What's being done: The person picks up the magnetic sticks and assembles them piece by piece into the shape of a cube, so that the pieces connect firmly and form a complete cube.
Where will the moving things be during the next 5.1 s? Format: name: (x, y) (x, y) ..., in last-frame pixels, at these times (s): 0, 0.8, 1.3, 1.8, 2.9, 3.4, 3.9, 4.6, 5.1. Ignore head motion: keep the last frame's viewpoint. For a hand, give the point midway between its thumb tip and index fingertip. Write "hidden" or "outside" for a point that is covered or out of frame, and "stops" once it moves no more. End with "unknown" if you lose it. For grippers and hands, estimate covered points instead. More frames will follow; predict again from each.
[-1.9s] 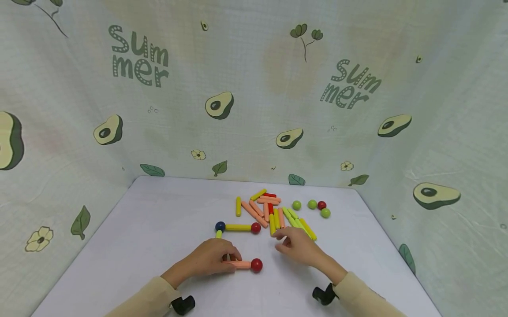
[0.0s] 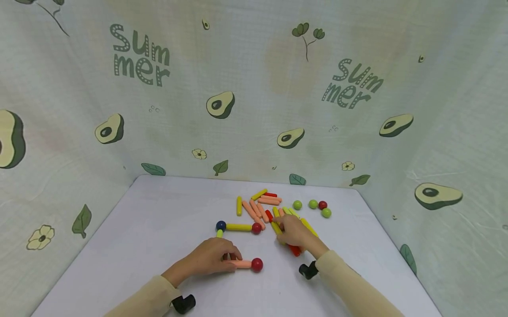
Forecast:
yellow magnetic stick: (277, 230) (275, 231) (267, 244) (263, 243) (255, 244) stops
right hand: (276, 232) (275, 233) (266, 245) (263, 244) (255, 245) (255, 245) (272, 235) (294, 237) (298, 242)

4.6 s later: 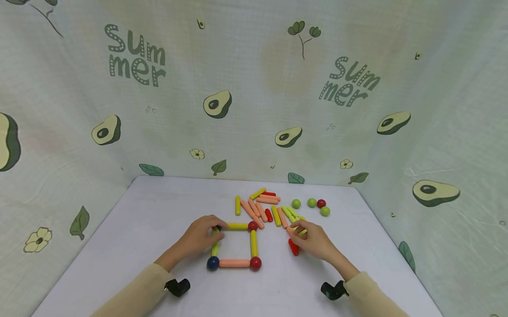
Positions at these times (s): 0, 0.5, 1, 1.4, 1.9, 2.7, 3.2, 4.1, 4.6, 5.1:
short red magnetic stick: (294, 247) (294, 247) (293, 246) (290, 246) (280, 243) (233, 234) (227, 234) stops
left hand: (226, 236) (223, 225) (223, 227) (222, 227) (221, 228) (220, 227) (220, 227) (225, 233) (227, 237) (228, 240)
right hand: (293, 236) (297, 241) (293, 248) (291, 252) (280, 247) (232, 238) (225, 236) (229, 240) (241, 237) (291, 235)

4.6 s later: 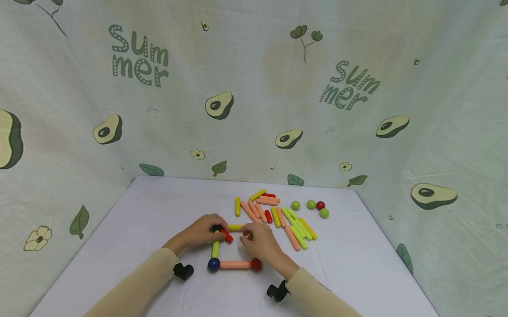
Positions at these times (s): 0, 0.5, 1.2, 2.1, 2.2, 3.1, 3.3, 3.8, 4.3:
pink magnetic stick: (292, 238) (291, 236) (290, 238) (245, 244) (242, 244) (242, 239) (243, 236) (245, 239) (250, 240)
right hand: (242, 238) (290, 236) (290, 243) (244, 250) (242, 251) (241, 244) (242, 242) (244, 243) (249, 244)

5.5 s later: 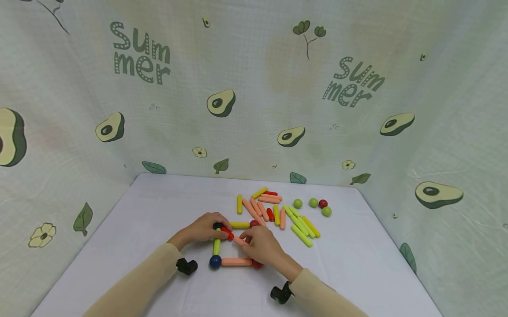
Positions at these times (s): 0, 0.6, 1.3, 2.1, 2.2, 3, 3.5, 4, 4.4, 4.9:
red magnetic ball: (257, 264) (257, 264) (257, 264) (257, 264) (257, 264) (257, 262) (256, 262) (249, 263) (243, 265) (236, 266)
yellow magnetic stick: (256, 242) (256, 242) (256, 242) (256, 242) (256, 242) (257, 242) (256, 242) (253, 244) (251, 247) (250, 251)
short red magnetic stick: (228, 232) (228, 233) (228, 233) (227, 233) (227, 233) (229, 233) (229, 231) (228, 229) (230, 226) (235, 225)
lime green magnetic stick: (302, 236) (302, 236) (302, 236) (302, 236) (302, 236) (300, 234) (299, 235) (298, 237) (297, 235) (291, 230)
left hand: (230, 237) (230, 237) (229, 235) (222, 241) (222, 242) (222, 243) (225, 249) (217, 250) (215, 247) (215, 240)
right hand: (240, 247) (238, 247) (238, 248) (288, 224) (302, 219) (301, 236) (300, 238) (300, 240) (299, 239) (291, 231)

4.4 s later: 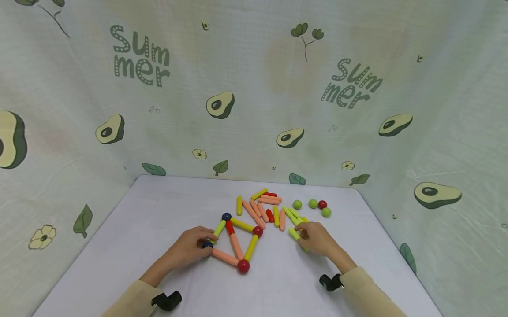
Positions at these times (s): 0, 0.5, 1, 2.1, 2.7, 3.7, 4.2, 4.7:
red magnetic ball: (243, 266) (236, 267) (234, 269) (230, 266) stops
yellow magnetic stick: (251, 247) (249, 251) (250, 256) (243, 258) (239, 260) (243, 258) stops
short red magnetic stick: (229, 227) (234, 226) (239, 228) stops
lime green magnetic stick: (296, 236) (291, 231) (276, 222) (239, 242) (232, 246) (230, 248) stops
left hand: (214, 248) (215, 241) (218, 237) (219, 232) (219, 230) (231, 244) stops
right hand: (298, 239) (290, 232) (276, 223) (240, 243) (233, 248) (230, 252) (265, 233) (329, 210)

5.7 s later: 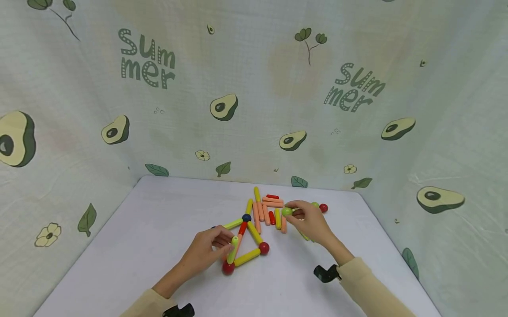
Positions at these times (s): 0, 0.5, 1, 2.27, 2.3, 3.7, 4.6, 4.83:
red magnetic ball: (229, 268) (225, 265) (220, 257) stops
yellow magnetic stick: (248, 257) (245, 256) (240, 250) stops
lime green magnetic stick: (233, 249) (231, 247) (225, 242) stops
green magnetic ball: (287, 212) (244, 227) (232, 224) (230, 226) stops
lime green magnetic stick: (302, 230) (302, 230) (302, 230) (302, 230) (302, 230) (297, 232) (252, 223) (247, 224)
left hand: (234, 247) (232, 243) (227, 239) (231, 228) stops
right hand: (287, 215) (244, 229) (232, 227) (259, 225) (265, 225) (297, 234) (249, 228) (245, 229)

